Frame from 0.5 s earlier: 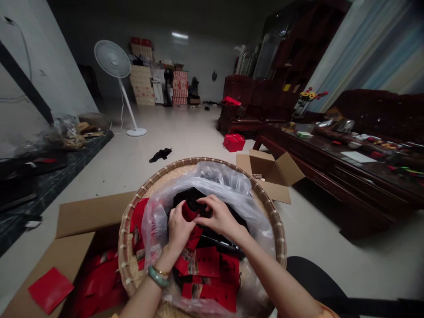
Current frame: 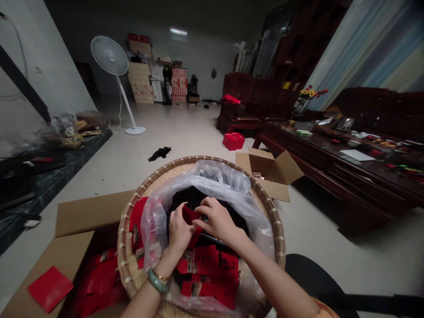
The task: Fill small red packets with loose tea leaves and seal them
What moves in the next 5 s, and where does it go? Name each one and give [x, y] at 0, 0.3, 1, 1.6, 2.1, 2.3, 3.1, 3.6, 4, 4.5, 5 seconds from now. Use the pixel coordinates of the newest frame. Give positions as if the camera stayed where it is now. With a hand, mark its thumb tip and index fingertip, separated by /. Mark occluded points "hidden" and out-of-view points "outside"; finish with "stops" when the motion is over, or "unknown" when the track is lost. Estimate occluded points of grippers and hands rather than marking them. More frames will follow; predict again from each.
small red tea packet: [190, 216] [191, 217] [192, 220] [191, 215] [190, 213] [193, 215] [196, 226] [200, 229] [187, 221] [191, 227] [196, 236]
black handheld heat sealer: [215, 239] [215, 239] [215, 239] [215, 239] [215, 239] [215, 239] [215, 239] [215, 239] [214, 233] [218, 216] [209, 217]
left hand: [195, 218]/[186, 203] [195, 222]/[184, 198] [191, 222]/[189, 221] [186, 220]/[190, 215] [189, 218]/[193, 202] [190, 211]/[194, 208] [204, 220]/[203, 217] [211, 227]/[209, 222] [195, 213]/[194, 209] [202, 224]/[201, 218] [208, 228]/[205, 222]
right hand: [194, 223]/[195, 214] [200, 220]/[198, 217] [201, 220]/[199, 210] [195, 222]/[196, 217] [194, 217]/[196, 212] [196, 213]/[194, 204] [195, 209]/[195, 207] [193, 211]/[196, 213] [212, 247]/[212, 223] [215, 224]/[213, 211] [206, 221]/[202, 214]

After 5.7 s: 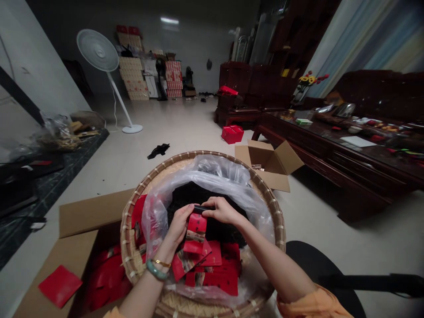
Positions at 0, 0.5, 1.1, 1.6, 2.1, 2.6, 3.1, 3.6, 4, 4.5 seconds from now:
small red tea packet: [195, 233] [194, 232] [194, 232] [193, 231] [192, 228] [192, 223] [195, 232] [193, 222] [197, 216] [203, 205]
black handheld heat sealer: [207, 209] [205, 209] [205, 209] [206, 208] [207, 210] [216, 233] stops
left hand: [196, 205]/[199, 206] [195, 205]/[198, 206] [195, 205]/[198, 206] [195, 204]/[198, 204] [202, 217]/[201, 203] [197, 205]/[196, 208] [195, 208]/[199, 211] [197, 210]/[200, 210] [203, 224]/[202, 215] [200, 228]/[200, 221]
right hand: [203, 215]/[199, 208] [202, 214]/[197, 208] [201, 214]/[197, 209] [202, 213]/[198, 207] [209, 208]/[204, 206] [204, 210]/[204, 207] [201, 208]/[202, 214] [201, 204]/[205, 208] [202, 204]/[205, 205] [215, 191]/[216, 196]

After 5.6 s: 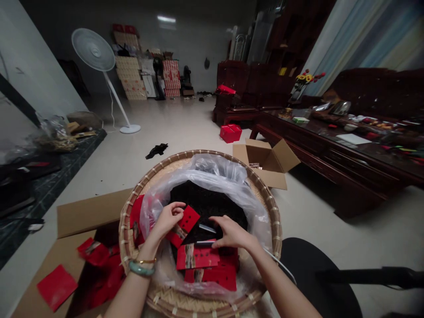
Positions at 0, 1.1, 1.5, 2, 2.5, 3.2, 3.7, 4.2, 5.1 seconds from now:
small red tea packet: [182, 225] [198, 209] [198, 214] [202, 211] [186, 203] [187, 202] [185, 201] [184, 202] [191, 205]
handful of dark tea leaves: hidden hidden hidden hidden hidden hidden [203, 207] [210, 203] [214, 204]
left hand: [184, 215]/[186, 207] [195, 211]/[197, 209] [191, 203]/[199, 207] [197, 219]/[201, 200] [190, 207]/[182, 194] [191, 207]/[183, 194] [189, 206]/[180, 194] [188, 206]/[180, 195] [193, 210]/[188, 197]
right hand: [212, 248]/[208, 220] [205, 203]/[204, 204] [202, 214]/[197, 213] [202, 202]/[193, 209] [210, 221]/[204, 199] [210, 217]/[204, 204] [201, 220]/[198, 204] [212, 194]/[209, 196] [219, 194]/[214, 193]

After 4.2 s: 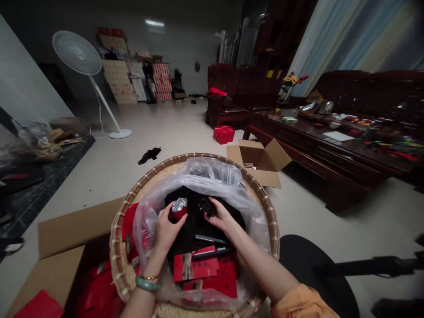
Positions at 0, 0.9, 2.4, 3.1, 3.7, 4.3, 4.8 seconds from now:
left hand: [184, 214]/[175, 202] [189, 218]/[183, 204] [191, 214]/[182, 202] [188, 214]/[177, 203] [186, 215]/[175, 204] [189, 216]/[179, 203] [191, 216]/[183, 202]
right hand: [208, 199]/[205, 201] [216, 199]/[210, 198] [205, 203]/[199, 201] [202, 204]/[193, 196] [198, 222]/[189, 212] [201, 218]/[194, 210] [199, 201]/[194, 195]

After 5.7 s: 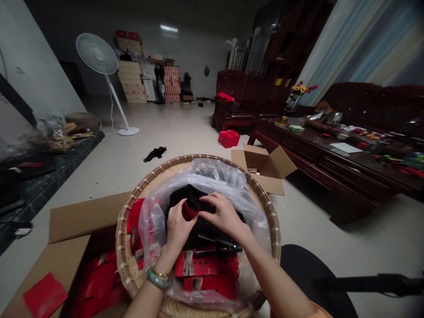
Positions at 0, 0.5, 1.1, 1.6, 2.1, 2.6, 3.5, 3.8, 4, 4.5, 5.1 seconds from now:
small red tea packet: [189, 210] [188, 212] [195, 223] [197, 225] [195, 227] [188, 221] [198, 233] stops
black handheld heat sealer: [218, 246] [218, 246] [218, 246] [218, 246] [218, 246] [211, 236] [208, 210] stops
left hand: [194, 214]/[187, 199] [194, 212]/[183, 197] [202, 219]/[201, 212] [199, 212]/[200, 211] [203, 219]/[201, 213] [196, 213]/[194, 208] [194, 206]/[205, 211] [196, 205]/[201, 205] stops
right hand: [202, 213]/[198, 202] [212, 209]/[207, 204] [204, 201]/[201, 203] [198, 210]/[199, 210] [201, 207]/[200, 207] [216, 250]/[212, 232] [208, 215]/[204, 212] [207, 216]/[202, 212] stops

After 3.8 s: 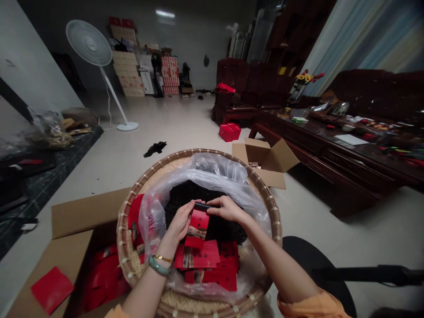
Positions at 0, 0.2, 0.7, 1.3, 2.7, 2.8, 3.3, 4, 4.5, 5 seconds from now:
small red tea packet: [197, 229] [197, 229] [196, 229] [196, 229] [191, 223] [189, 223] [194, 229] [126, 239] stops
small red tea packet: [197, 255] [197, 255] [197, 255] [197, 255] [197, 255] [197, 255] [197, 255] [198, 255] [200, 250] [199, 221]
black handheld heat sealer: [207, 208] [208, 208] [207, 208] [207, 208] [215, 206] [215, 216] [218, 228] [218, 228] [218, 228] hidden
left hand: [196, 200]/[202, 201] [196, 200]/[201, 201] [196, 200]/[200, 201] [196, 201]/[200, 201] [196, 207]/[195, 202] [195, 205]/[193, 203] [198, 203]/[198, 209] [204, 239]/[202, 236] [201, 241]/[201, 240] [202, 213]/[202, 210]
right hand: [207, 212]/[202, 207] [207, 212]/[202, 208] [206, 212]/[201, 207] [206, 212]/[201, 208] [214, 212]/[212, 206] [215, 221]/[214, 211] [199, 206]/[201, 211] [201, 192]/[197, 193] [213, 207]/[211, 207] [211, 213]/[206, 200]

